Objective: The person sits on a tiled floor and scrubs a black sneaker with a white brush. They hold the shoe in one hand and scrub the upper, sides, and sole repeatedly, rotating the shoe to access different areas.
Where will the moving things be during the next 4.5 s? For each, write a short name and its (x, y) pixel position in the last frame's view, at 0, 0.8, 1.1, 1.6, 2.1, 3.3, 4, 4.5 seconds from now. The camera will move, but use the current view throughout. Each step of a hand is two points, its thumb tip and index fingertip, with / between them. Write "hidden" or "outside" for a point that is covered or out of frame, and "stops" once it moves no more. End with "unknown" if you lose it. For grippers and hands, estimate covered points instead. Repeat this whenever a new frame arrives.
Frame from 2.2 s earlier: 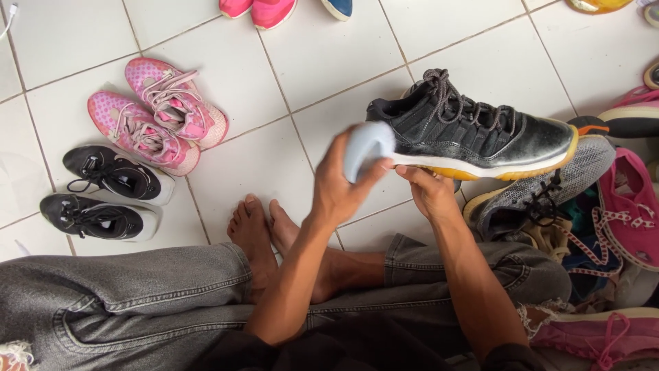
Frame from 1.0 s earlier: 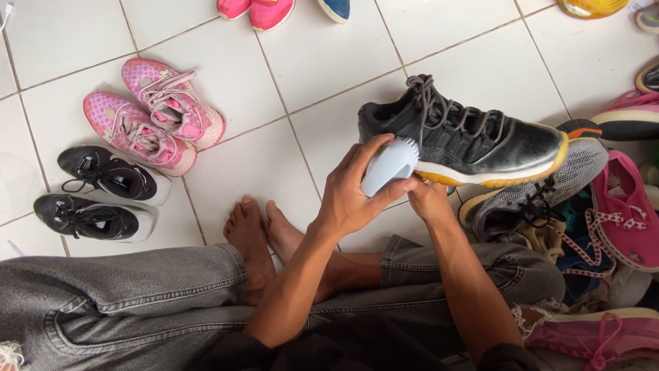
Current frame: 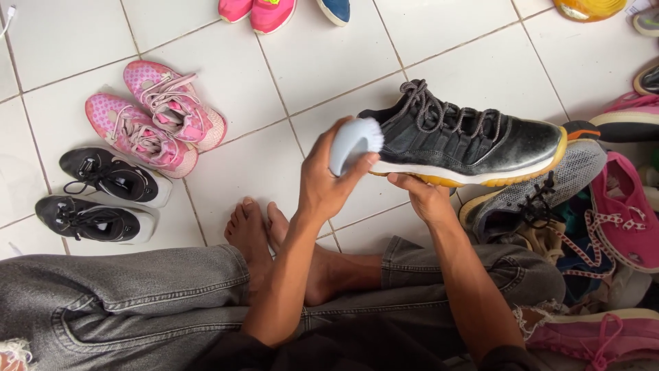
black sneaker with yellow sole: (462, 141) (471, 136) (466, 137) (472, 141) (469, 136) (453, 136) stops
white scrub brush: (355, 144) (381, 158) (385, 164) (393, 169) (377, 153) (404, 171) (367, 154) (392, 168)
left hand: (378, 159)/(349, 118) (401, 176)/(376, 129) (411, 185)/(388, 132) (415, 193)/(396, 137) (396, 166)/(369, 125) (424, 195)/(407, 141) (391, 169)/(363, 125) (416, 194)/(396, 138)
right hand: (390, 180)/(397, 147) (403, 180)/(411, 153) (402, 182)/(408, 160) (403, 181)/(409, 155) (401, 180)/(408, 155) (400, 168)/(392, 156) (378, 178)/(380, 161) (393, 178)/(392, 163)

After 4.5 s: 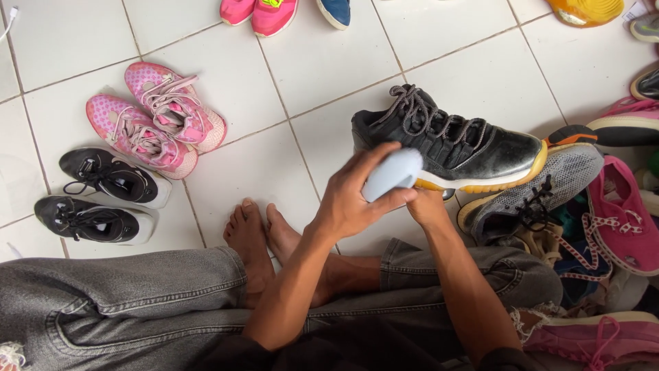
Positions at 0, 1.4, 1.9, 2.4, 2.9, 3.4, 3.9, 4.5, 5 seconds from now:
black sneaker with yellow sole: (450, 145) (435, 159) (429, 158) (420, 152) (408, 148) (405, 161) (397, 154) (393, 177) (397, 183)
white scrub brush: (392, 173) (366, 158) (368, 157) (415, 189) (412, 179) (368, 160) (383, 169) (363, 166) (374, 164)
left hand: (415, 198)/(396, 144) (387, 170)/(360, 126) (391, 171)/(363, 122) (431, 217)/(421, 156) (428, 205)/(414, 146) (387, 176)/(368, 140) (403, 187)/(387, 144) (381, 175)/(369, 164) (398, 187)/(385, 153)
right hand: (393, 183)/(392, 168) (370, 184)/(377, 166) (362, 184)/(366, 161) (364, 190)/(368, 166) (369, 216)/(373, 190) (362, 196)/(367, 168) (379, 191)/(412, 133) (385, 207)/(383, 141) (396, 200)/(385, 172)

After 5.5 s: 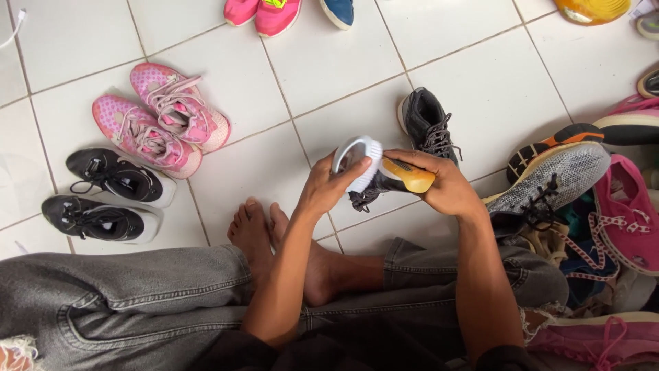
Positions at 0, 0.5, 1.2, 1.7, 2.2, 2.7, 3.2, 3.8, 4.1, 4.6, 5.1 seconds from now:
black sneaker with yellow sole: (393, 176) (391, 180) (390, 188) (389, 186) (389, 185) (386, 178) (387, 176) (386, 179) (390, 174) (400, 158) (391, 162)
white scrub brush: (357, 162) (352, 168) (350, 171) (351, 170) (335, 169) (338, 178) (340, 181) (333, 180) (342, 171) (369, 156) (336, 167)
left hand: (369, 156)/(355, 166) (365, 165)/(355, 172) (365, 173)/(348, 183) (368, 175)/(356, 177) (345, 168)/(337, 176) (348, 180)/(339, 165) (352, 184)/(340, 183) (347, 182)/(336, 179) (360, 173)/(349, 170) (390, 167)/(371, 142) (352, 164)/(336, 162)
right hand: (409, 184)/(388, 155) (415, 186)/(390, 158) (406, 194)/(389, 173) (406, 191)/(389, 168) (409, 188)/(390, 166) (413, 187)/(400, 154) (423, 185)/(403, 148) (418, 188)/(399, 155) (421, 185)/(402, 148) (404, 179)/(400, 147) (402, 181)/(403, 153)

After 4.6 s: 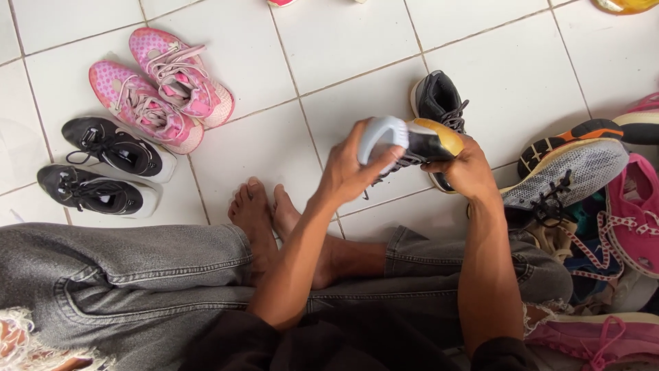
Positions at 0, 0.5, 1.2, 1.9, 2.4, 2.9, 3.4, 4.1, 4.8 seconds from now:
black sneaker with yellow sole: (414, 144) (404, 149) (406, 144) (404, 137) (402, 126) (407, 131) (406, 128) (411, 126) (413, 123)
white scrub brush: (383, 141) (346, 151) (376, 135) (373, 137) (404, 151) (367, 133) (355, 133) (365, 138) (359, 143)
left hand: (405, 154)/(386, 126) (364, 148)/(346, 145) (399, 144)/(373, 114) (390, 147)/(365, 110) (422, 172)/(406, 126) (383, 139)/(361, 111) (371, 137)/(345, 113) (377, 144)/(359, 128) (373, 147)/(356, 136)
right hand: (416, 167)/(415, 133) (414, 169)/(417, 139) (398, 182)/(433, 121) (399, 179)/(445, 121) (432, 151)/(444, 119) (442, 124)/(459, 109) (433, 123)/(453, 114) (436, 124)/(453, 121) (443, 113)/(456, 122)

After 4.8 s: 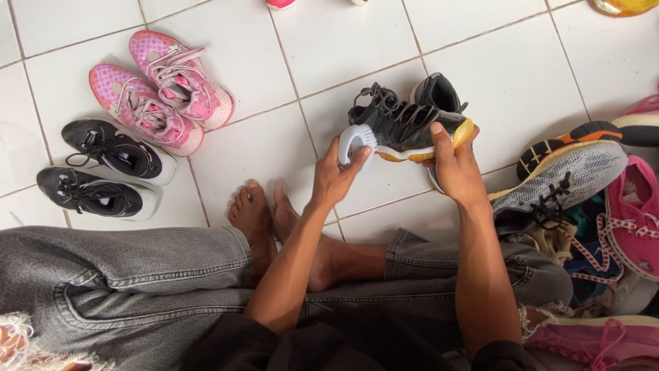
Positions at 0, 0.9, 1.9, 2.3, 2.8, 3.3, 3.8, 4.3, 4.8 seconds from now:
black sneaker with yellow sole: (410, 127) (408, 123) (411, 117) (404, 115) (400, 117) (387, 121) (439, 125) (459, 118) (474, 108)
white scrub brush: (356, 146) (387, 154) (387, 156) (398, 156) (375, 152) (349, 151) (358, 143) (362, 148) (394, 156)
left hand: (371, 150)/(354, 139) (410, 161)/(382, 144) (404, 158)/(383, 142) (421, 164)/(394, 141) (388, 152)/(367, 139) (360, 137)/(353, 129) (361, 141)/(370, 124) (362, 137)/(369, 125) (404, 156)/(394, 129)
right hand: (439, 117)/(452, 125) (450, 120)/(452, 128) (460, 120)/(445, 131) (454, 129)/(448, 132) (445, 129)/(439, 129) (416, 132)/(423, 134) (446, 172)/(406, 118) (430, 158)/(428, 114) (434, 143)/(443, 109)

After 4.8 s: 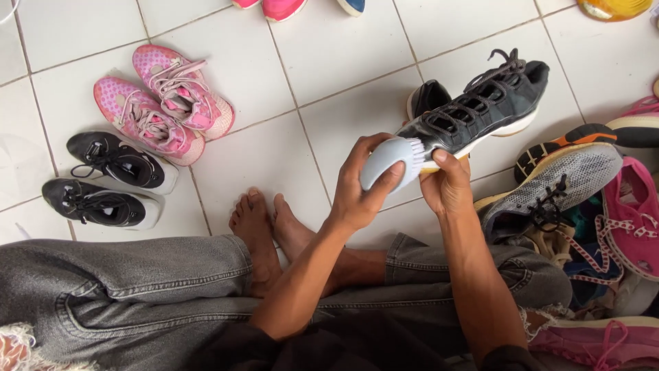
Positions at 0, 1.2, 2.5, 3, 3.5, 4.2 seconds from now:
black sneaker with yellow sole: (471, 115) (461, 134) (404, 132) (415, 131) (408, 133) (406, 141)
white scrub brush: (392, 164) (361, 147) (339, 158) (349, 157) (346, 152) (347, 149)
left hand: (402, 163)/(392, 137) (362, 141)/(348, 132) (349, 150)/(329, 147) (363, 154)/(340, 144) (361, 151)/(338, 139) (362, 150)/(340, 136)
right hand: (432, 149)/(440, 117) (413, 164)/(424, 147) (438, 128)/(451, 132) (446, 120)/(465, 134) (441, 122)/(445, 121) (433, 138)/(443, 133)

